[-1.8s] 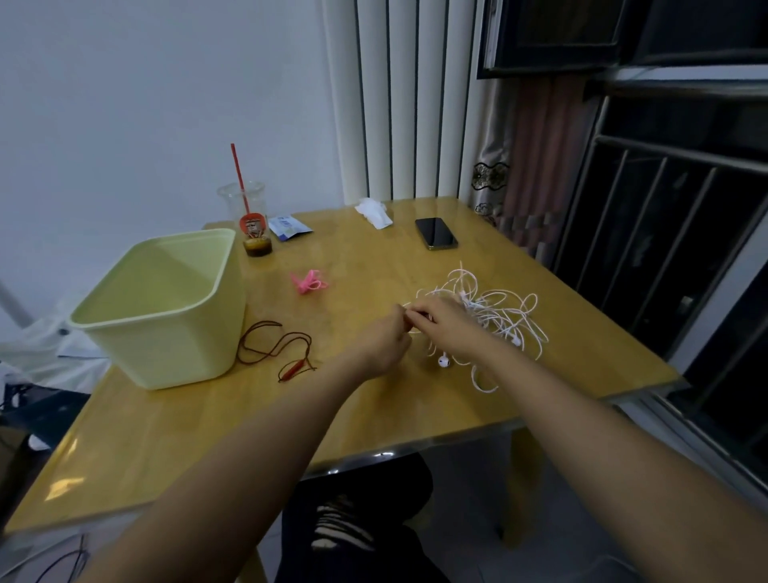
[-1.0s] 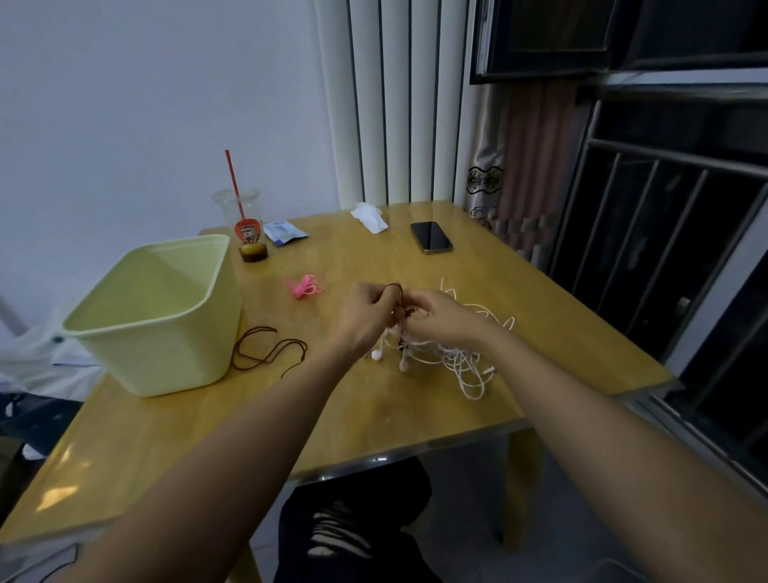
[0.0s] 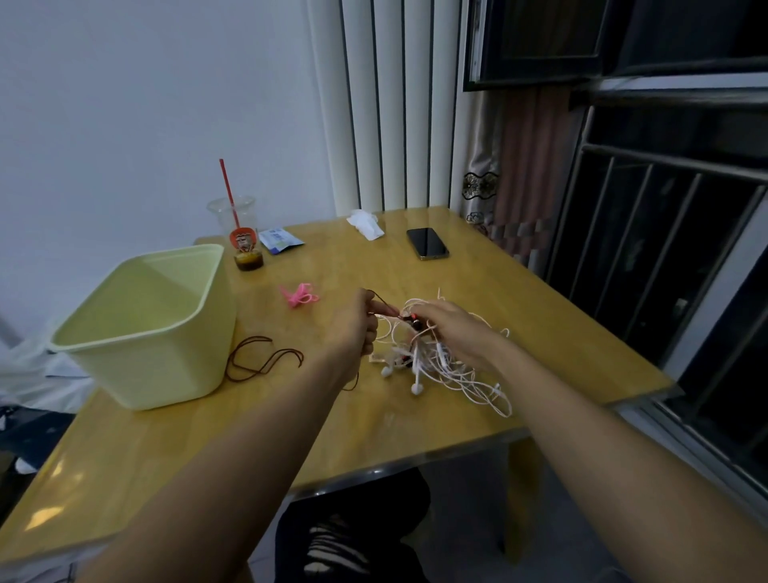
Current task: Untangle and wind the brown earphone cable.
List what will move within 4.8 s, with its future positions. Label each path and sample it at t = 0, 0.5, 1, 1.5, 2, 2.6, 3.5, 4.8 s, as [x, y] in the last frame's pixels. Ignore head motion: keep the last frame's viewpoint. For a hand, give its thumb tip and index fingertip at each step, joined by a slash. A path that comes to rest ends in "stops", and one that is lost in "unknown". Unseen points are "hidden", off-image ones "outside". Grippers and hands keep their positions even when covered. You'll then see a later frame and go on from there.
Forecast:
brown earphone cable: [366, 325] [371, 305] [365, 318] [320, 350] [337, 344] [347, 343] [330, 358] [325, 347]
tangle of white earphones: [446, 357] [471, 338] [471, 350] [458, 348] [457, 351] [452, 365] [449, 365] [468, 342]
left hand: [368, 298]/[397, 316] [354, 264]/[400, 298] [347, 277]/[382, 306] [336, 312]/[338, 322] [359, 316]/[355, 330] [354, 303]/[367, 313] [343, 330]/[352, 339] [342, 319]/[351, 329]
right hand: [408, 306]/[399, 322] [439, 296]/[428, 304] [402, 337]/[382, 315] [409, 326]/[399, 326] [398, 329]/[395, 322] [405, 339]/[392, 334] [393, 356]/[387, 349] [468, 272]/[470, 263]

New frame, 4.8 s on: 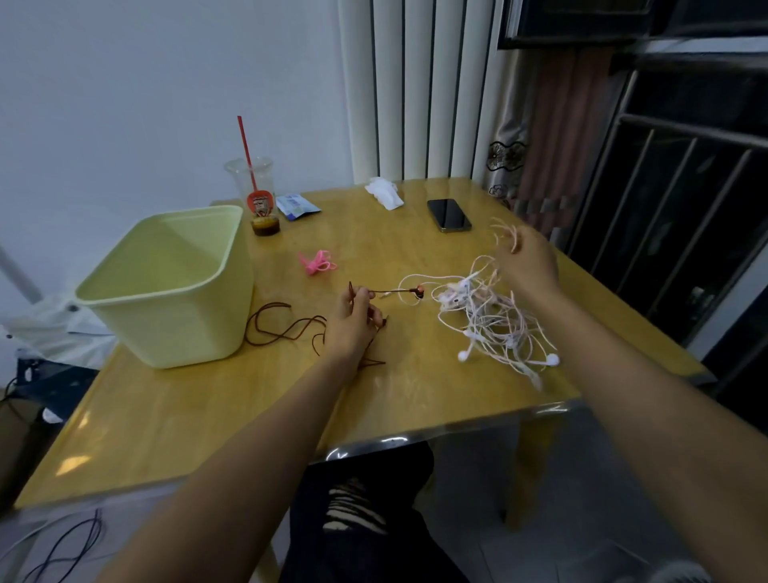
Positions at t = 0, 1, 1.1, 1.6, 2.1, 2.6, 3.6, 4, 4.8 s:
brown earphone cable: [346, 315] [346, 317] [349, 317] [346, 329] [347, 325] [348, 323] [350, 325] [357, 325] [386, 332]
tangle of white earphones: [492, 317] [496, 326] [497, 327] [504, 330] [503, 333] [540, 313] stops
left hand: [364, 288]/[373, 298] [367, 296]/[375, 296] [369, 296]/[377, 295] [426, 292]/[417, 311] [397, 282]/[395, 299] [355, 280]/[366, 277] [330, 329]/[326, 325] [343, 259]/[351, 268] [318, 259]/[313, 297]
right hand: [496, 245]/[498, 235] [439, 311]/[427, 303] [442, 313]/[428, 301] [430, 316]/[425, 312] [458, 295]/[459, 297] [399, 294]/[393, 274] [399, 294]/[393, 307] [344, 276]/[331, 261] [402, 223]/[386, 242]

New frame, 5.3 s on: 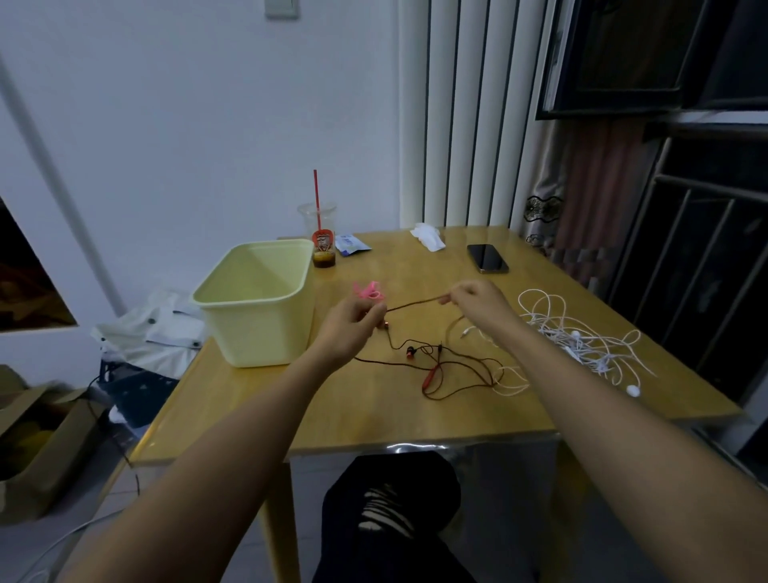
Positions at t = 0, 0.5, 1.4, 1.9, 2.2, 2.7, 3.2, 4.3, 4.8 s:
brown earphone cable: [430, 355] [428, 349] [425, 349] [422, 350] [422, 359] [427, 357] [423, 347] [421, 337] [418, 336]
left hand: [385, 301]/[381, 328] [387, 285]/[385, 312] [390, 314]/[386, 337] [397, 310]/[407, 323] [393, 281]/[407, 286] [400, 277]/[418, 279] [408, 295]/[410, 310] [390, 299]/[386, 318] [396, 298]/[403, 322]
right hand: [447, 288]/[433, 292] [455, 282]/[445, 270] [435, 282]/[421, 292] [417, 300]/[411, 318] [413, 325]/[409, 344] [413, 321]/[411, 338] [427, 294]/[422, 306] [436, 317]/[439, 337] [402, 325]/[392, 329]

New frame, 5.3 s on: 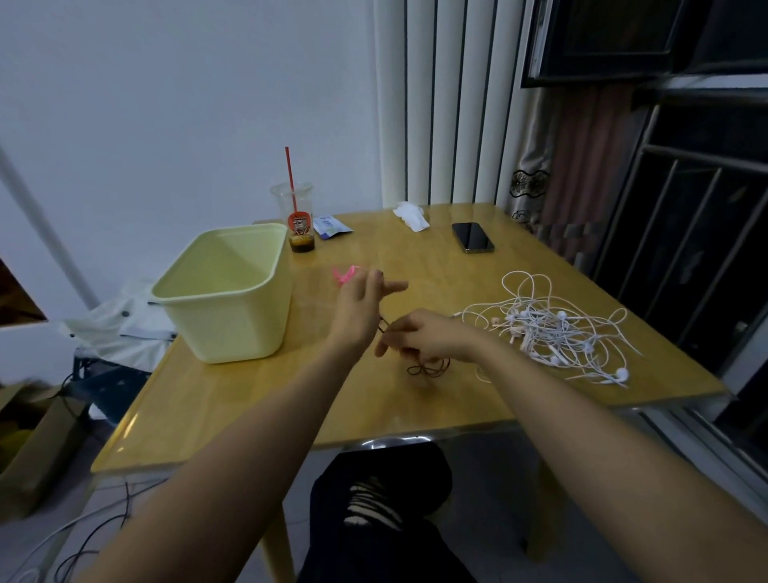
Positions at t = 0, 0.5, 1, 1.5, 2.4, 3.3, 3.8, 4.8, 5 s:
brown earphone cable: [402, 343] [403, 314] [393, 295] [373, 277] [387, 297] [379, 312] [379, 318] [384, 289] [384, 302]
left hand: [373, 270]/[392, 288] [382, 285]/[381, 317] [330, 289]/[336, 318] [344, 284]/[351, 297] [367, 276]/[376, 290] [356, 284]/[363, 304] [359, 298]/[367, 309] [361, 276]/[372, 295] [352, 271]/[384, 301]
right hand: [386, 334]/[382, 354] [412, 305]/[417, 322] [450, 290]/[446, 286] [420, 287]/[411, 296] [392, 323]/[385, 338] [394, 301]/[389, 290] [379, 298]/[371, 319] [392, 278]/[394, 293] [388, 280]/[394, 296]

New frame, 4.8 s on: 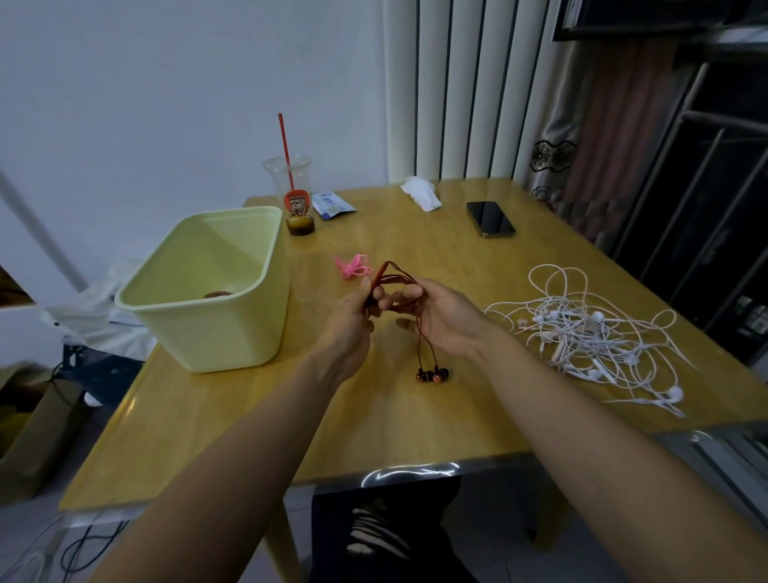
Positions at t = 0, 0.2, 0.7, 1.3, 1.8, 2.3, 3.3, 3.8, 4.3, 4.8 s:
brown earphone cable: [396, 291] [397, 306] [403, 308] [386, 285] [380, 280] [398, 303] [345, 300] [350, 294] [350, 289] [377, 291]
bunch of pink cable ties: [354, 266] [354, 266] [354, 266] [354, 266] [354, 266] [354, 266] [354, 266] [353, 269] [374, 264] [402, 283]
left hand: [370, 275]/[383, 298] [359, 269]/[397, 305] [394, 271]/[404, 306] [363, 251]/[377, 270] [367, 253]/[388, 276] [381, 272]/[393, 300] [329, 275]/[342, 289] [341, 278]/[357, 283] [348, 273]/[354, 281] [386, 278]/[389, 296]
right hand: [406, 276]/[409, 296] [401, 278]/[409, 300] [404, 274]/[392, 300] [415, 293]/[405, 316] [413, 316]/[399, 320] [400, 293]/[390, 304] [362, 267]/[356, 239] [359, 279]/[358, 267] [375, 269]/[376, 260] [399, 295]/[397, 279]

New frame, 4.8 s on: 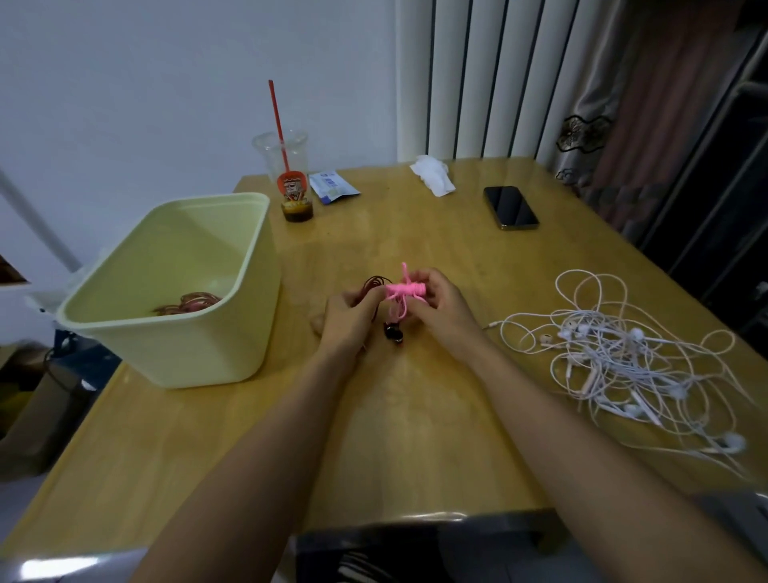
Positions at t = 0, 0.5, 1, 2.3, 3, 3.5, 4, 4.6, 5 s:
brown earphone cable: [377, 298] [375, 300] [373, 299] [372, 300] [385, 305] [395, 309] [425, 312] [425, 323] [429, 339]
bunch of pink cable ties: [406, 290] [405, 302] [406, 302] [451, 325] [451, 325] [451, 325] [451, 325] hidden hidden
single pink cable tie: hidden hidden hidden [392, 290] [398, 301] [432, 266] [443, 290] [432, 313] [436, 293]
left hand: [388, 283]/[391, 303] [390, 295]/[397, 297] [391, 298]/[398, 306] [395, 270]/[397, 282] [409, 277]/[407, 288] [410, 271]/[417, 292] [423, 269]/[423, 315] [437, 277]/[429, 309] [424, 288]/[429, 307]
right hand: [402, 301]/[401, 282] [393, 303]/[400, 298] [395, 305]/[394, 296] [431, 287]/[414, 273] [446, 296]/[448, 279] [435, 275]/[430, 286] [436, 298]/[427, 315] [430, 322]/[417, 317] [439, 302]/[438, 316]

